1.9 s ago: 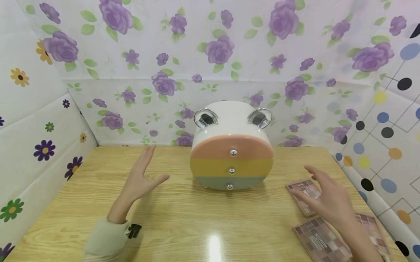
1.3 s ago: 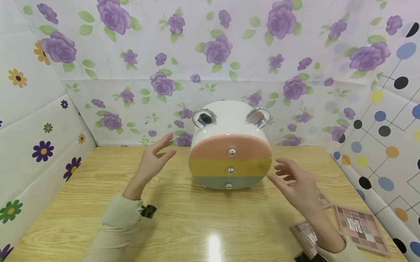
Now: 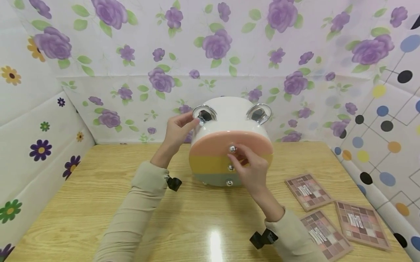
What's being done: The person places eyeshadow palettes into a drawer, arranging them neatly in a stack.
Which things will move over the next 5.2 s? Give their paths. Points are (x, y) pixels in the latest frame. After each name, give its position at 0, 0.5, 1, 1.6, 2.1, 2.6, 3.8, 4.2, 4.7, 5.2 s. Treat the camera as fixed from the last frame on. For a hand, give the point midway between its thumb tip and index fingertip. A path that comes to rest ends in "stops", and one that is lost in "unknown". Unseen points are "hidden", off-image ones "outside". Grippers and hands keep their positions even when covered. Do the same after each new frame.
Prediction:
peach-pink drawer with silver knob: (232, 143) (231, 145) (232, 151) (235, 156) (235, 159) (235, 162) (235, 168) stops
right hand: (228, 150) (228, 150) (227, 160) (230, 170) (231, 177) (234, 184) (236, 197) (259, 202) (297, 185) (293, 175)

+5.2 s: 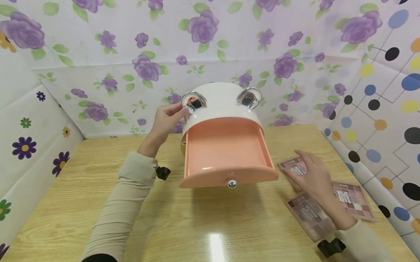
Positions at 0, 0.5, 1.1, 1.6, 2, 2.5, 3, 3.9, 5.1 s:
pink eyeshadow palette: (297, 170) (298, 172) (298, 172) (300, 166) (305, 158) (308, 152) (300, 148) (266, 143) (229, 150)
right hand: (284, 159) (291, 165) (293, 172) (298, 168) (303, 161) (308, 156) (302, 153) (270, 149) (231, 155)

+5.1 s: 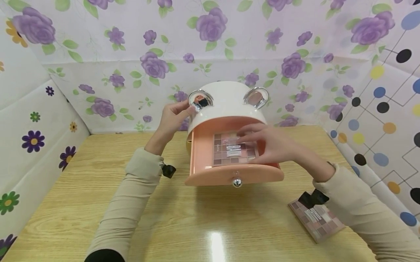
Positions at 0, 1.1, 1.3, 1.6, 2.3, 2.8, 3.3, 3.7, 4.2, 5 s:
pink eyeshadow palette: (359, 202) (359, 202) (359, 202) (359, 202) (359, 202) (359, 202) (362, 203) (363, 203) (364, 204) (363, 189)
right hand: (238, 154) (266, 153) (278, 154) (290, 160) (314, 173) (332, 184) (346, 193) (346, 198) (347, 200) (346, 186)

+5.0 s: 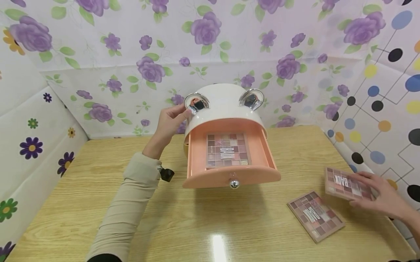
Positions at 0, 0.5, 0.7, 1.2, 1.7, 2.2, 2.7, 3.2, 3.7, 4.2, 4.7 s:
pink eyeshadow palette: (350, 186) (344, 177) (339, 173) (327, 161) (314, 151) (293, 145) (276, 143) (268, 145) (267, 146) (268, 147) (256, 145)
right hand: (343, 185) (338, 177) (334, 175) (326, 166) (312, 156) (293, 150) (277, 148) (268, 149) (268, 145) (272, 134) (263, 131)

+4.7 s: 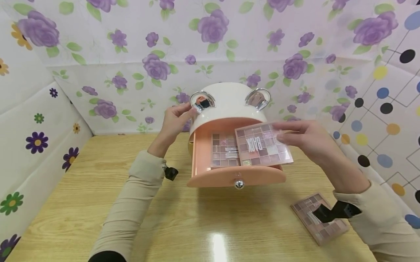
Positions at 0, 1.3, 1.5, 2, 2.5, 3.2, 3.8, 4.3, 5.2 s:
pink eyeshadow palette: (263, 145) (234, 149) stops
right hand: (270, 131) (243, 138) (243, 138) (254, 140) (278, 151) (298, 173) (313, 193) (325, 203) (320, 207)

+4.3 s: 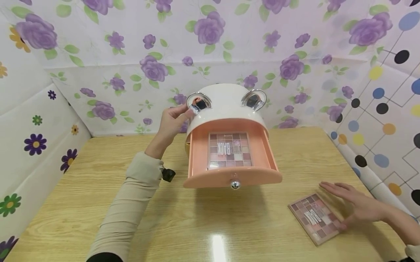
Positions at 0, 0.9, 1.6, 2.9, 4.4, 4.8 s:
pink eyeshadow palette: (317, 218) (315, 215) (311, 211) (314, 202) (321, 163) (314, 152)
right hand: (322, 203) (317, 207) (315, 205) (322, 185) (336, 150) (329, 140)

